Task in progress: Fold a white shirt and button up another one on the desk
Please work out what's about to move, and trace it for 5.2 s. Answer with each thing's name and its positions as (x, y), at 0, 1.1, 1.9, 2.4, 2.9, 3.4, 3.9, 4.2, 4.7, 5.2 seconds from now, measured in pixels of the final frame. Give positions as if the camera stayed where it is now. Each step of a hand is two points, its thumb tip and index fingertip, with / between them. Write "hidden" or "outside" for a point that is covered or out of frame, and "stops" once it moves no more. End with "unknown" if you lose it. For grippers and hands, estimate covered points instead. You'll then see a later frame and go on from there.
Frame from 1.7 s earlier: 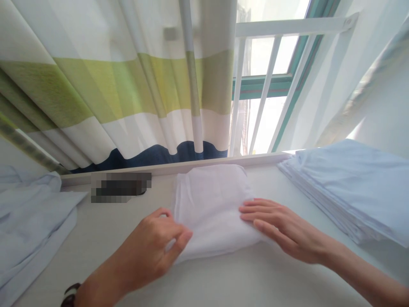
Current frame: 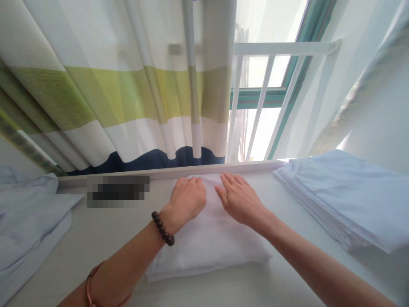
folded white shirt: (210, 232) (203, 236) (205, 240) (206, 229) (210, 236) (217, 238) (215, 236) (211, 238) (211, 236) (216, 238)
left hand: (201, 192)/(199, 193) (178, 211)/(184, 205) (219, 192)/(227, 189) (218, 187)/(216, 184) (207, 195)/(204, 193) (200, 196)/(201, 191) (199, 189)/(197, 185) (197, 184)/(197, 182) (198, 180)/(201, 184) (195, 180)/(192, 175)
right hand: (218, 192)/(220, 182) (223, 196)/(217, 192) (226, 224)/(230, 201) (244, 227)/(245, 199) (240, 206)/(238, 202) (247, 201)/(242, 196) (250, 196)/(245, 195) (248, 197)/(243, 197) (247, 200)/(242, 199) (252, 195)/(250, 196)

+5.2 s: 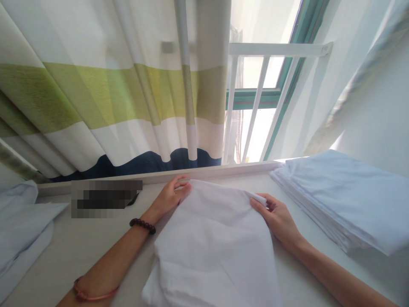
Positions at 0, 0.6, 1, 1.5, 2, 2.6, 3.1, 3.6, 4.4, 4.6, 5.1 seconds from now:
folded white shirt: (214, 246) (208, 242) (204, 239) (205, 244) (202, 243) (202, 240) (206, 245) (205, 243) (202, 223) stops
left hand: (191, 184)/(188, 177) (205, 212)/(202, 202) (192, 221)/(184, 199) (197, 281)/(193, 221) (190, 262)/(193, 218) (195, 302)/(200, 237) (200, 209)/(196, 192) (196, 248)/(202, 235) (179, 275)/(190, 275) (183, 268)/(192, 267) (186, 268)/(192, 267)
right hand: (251, 199)/(249, 199) (240, 212)/(237, 207) (208, 205)/(211, 188) (213, 207)/(216, 189) (220, 239)/(220, 209) (218, 273)/(217, 223) (215, 198)/(220, 183) (210, 252)/(216, 216) (236, 264)/(228, 250) (233, 248)/(226, 245) (233, 270)/(229, 265)

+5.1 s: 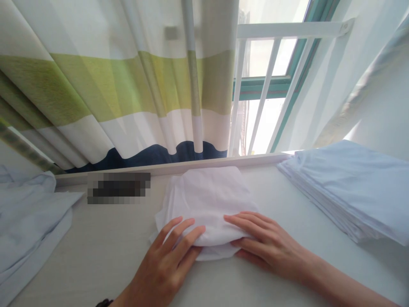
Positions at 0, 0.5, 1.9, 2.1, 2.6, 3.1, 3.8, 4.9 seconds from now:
folded white shirt: (211, 211) (210, 210) (214, 213) (215, 213) (216, 217) (216, 216) (218, 223) (210, 223)
left hand: (196, 251)/(201, 250) (190, 257)/(185, 251) (178, 246)/(182, 244) (177, 244)/(180, 250) (177, 265)/(192, 258) (188, 263)/(185, 260) (202, 191)/(206, 184) (175, 198)/(161, 213)
right hand: (240, 254)/(237, 250) (248, 247)/(247, 241) (269, 237)/(264, 237) (266, 229)/(268, 231) (272, 240)/(266, 243) (270, 234)/(265, 238) (230, 188)/(228, 182) (241, 191)/(244, 203)

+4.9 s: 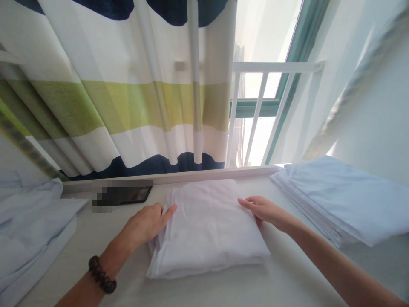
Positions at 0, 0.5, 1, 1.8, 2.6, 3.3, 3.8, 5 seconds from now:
folded white shirt: (210, 229) (221, 225) (284, 215) (351, 183) (332, 184) (334, 192) stops
left hand: (178, 204)/(165, 218) (187, 209)/(197, 213) (244, 205)/(245, 207) (351, 179)/(327, 163) (330, 187)/(316, 168) (363, 226)/(312, 178) (333, 180)/(311, 176) (343, 214)/(311, 176)
right hand: (238, 199)/(241, 211) (252, 199)/(243, 194) (308, 181)/(294, 179) (381, 161)/(374, 153) (355, 178)/(350, 166) (329, 170)/(326, 160) (334, 176)/(332, 165) (349, 181)/(345, 170)

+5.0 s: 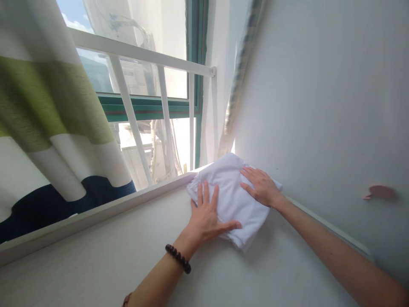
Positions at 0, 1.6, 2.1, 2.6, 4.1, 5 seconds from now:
folded white shirt: (233, 196) hidden hidden hidden (194, 272) (194, 272)
right hand: (242, 183)/(240, 172) outside unknown

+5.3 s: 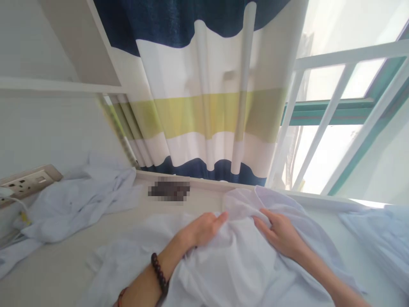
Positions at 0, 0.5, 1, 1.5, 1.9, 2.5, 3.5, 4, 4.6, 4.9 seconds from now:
loose white shirt: (230, 256) (217, 267) (215, 286) (229, 287) (242, 286) (235, 263) (224, 283) (224, 285) (226, 285) (229, 281)
left hand: (228, 214)/(218, 242) (217, 213)/(220, 222) (210, 227)/(214, 221) (204, 206)/(205, 205) (224, 213)/(214, 213) (214, 178)/(211, 183) (210, 222)/(215, 217) (216, 231)/(229, 228) (224, 211)/(226, 216) (218, 195)/(224, 198)
right hand: (253, 217)/(259, 228) (271, 261)/(265, 247) (242, 199)/(246, 205) (276, 209)/(276, 217) (278, 203)/(275, 211) (297, 190)/(297, 185) (236, 230)/(235, 240) (231, 217)/(232, 217) (244, 211)/(240, 208) unknown

